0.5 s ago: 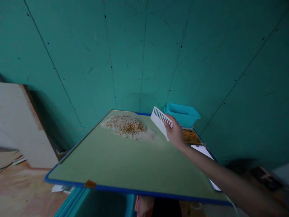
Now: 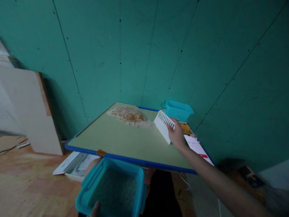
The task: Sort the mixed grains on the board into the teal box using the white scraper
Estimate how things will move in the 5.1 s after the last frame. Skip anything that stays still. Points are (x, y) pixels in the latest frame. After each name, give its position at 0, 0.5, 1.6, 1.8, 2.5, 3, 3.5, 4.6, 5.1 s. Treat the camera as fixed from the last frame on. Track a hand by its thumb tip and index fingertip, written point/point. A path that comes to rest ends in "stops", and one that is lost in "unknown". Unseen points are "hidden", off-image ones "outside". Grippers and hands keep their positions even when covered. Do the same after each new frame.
white slotted scraper: (164, 125) (160, 129) (135, 128) (132, 131) (170, 142) (155, 146) (147, 147) (144, 150) (139, 140)
right hand: (168, 124)/(167, 118) (164, 128)/(164, 122) (140, 128)/(142, 127) (138, 130)/(139, 130) (175, 138)/(180, 132) (161, 140)/(165, 134) (153, 140)/(158, 134) (151, 142)/(155, 134) (144, 135)/(150, 128)

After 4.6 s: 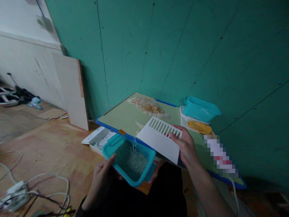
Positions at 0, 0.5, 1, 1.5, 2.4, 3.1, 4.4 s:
teal plastic box with rice: (130, 159) (129, 159) (129, 159) (130, 160) (123, 163) (126, 158) (126, 158)
white slotted scraper: (160, 139) (156, 129) (157, 131) (170, 130) (158, 127) (152, 125) (154, 134)
left hand: (118, 154)/(119, 173) (119, 152)/(118, 172) (119, 153)/(119, 172) (118, 154)/(118, 173) (111, 157)/(107, 177) (114, 152)/(111, 169) (115, 152)/(112, 170)
right hand: (170, 132)/(173, 127) (163, 124)/(168, 120) (166, 125)/(170, 120) (176, 126)/(182, 121) (165, 124)/(170, 118) (158, 122)/(163, 116) (162, 130)/(166, 124)

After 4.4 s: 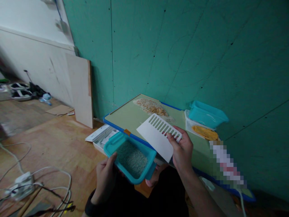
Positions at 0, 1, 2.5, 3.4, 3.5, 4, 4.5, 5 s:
white slotted scraper: (159, 136) (168, 124) (158, 124) (150, 129) (150, 130) (170, 124) (154, 121) (150, 131)
right hand: (167, 132)/(172, 126) (173, 121)/(178, 118) (165, 122)/(169, 119) (157, 124)/(161, 121) (157, 126)/(161, 122) (176, 123)/(181, 119) (160, 117)/(164, 114) (157, 126)/(161, 122)

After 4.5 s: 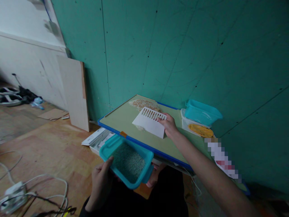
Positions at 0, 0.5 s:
white slotted scraper: (150, 122) (146, 132)
right hand: (156, 117)/(160, 114) (153, 127)/(157, 123)

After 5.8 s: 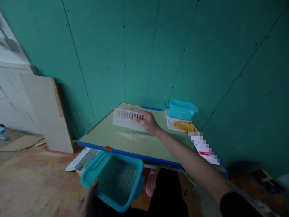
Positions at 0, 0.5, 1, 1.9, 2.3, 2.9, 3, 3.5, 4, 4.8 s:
white slotted scraper: (129, 119) (176, 136) (154, 134) (136, 134) (163, 145) (146, 144) (148, 141) (140, 143) (133, 142) (173, 134)
right hand: (134, 119)/(133, 116) (181, 135)/(181, 131) (160, 133)/(161, 132) (142, 133)/(142, 126) (167, 140)/(170, 132) (151, 138)/(155, 130) (152, 135)/(157, 128) (144, 137)/(149, 128) (136, 137)/(141, 128) (177, 132)/(180, 128)

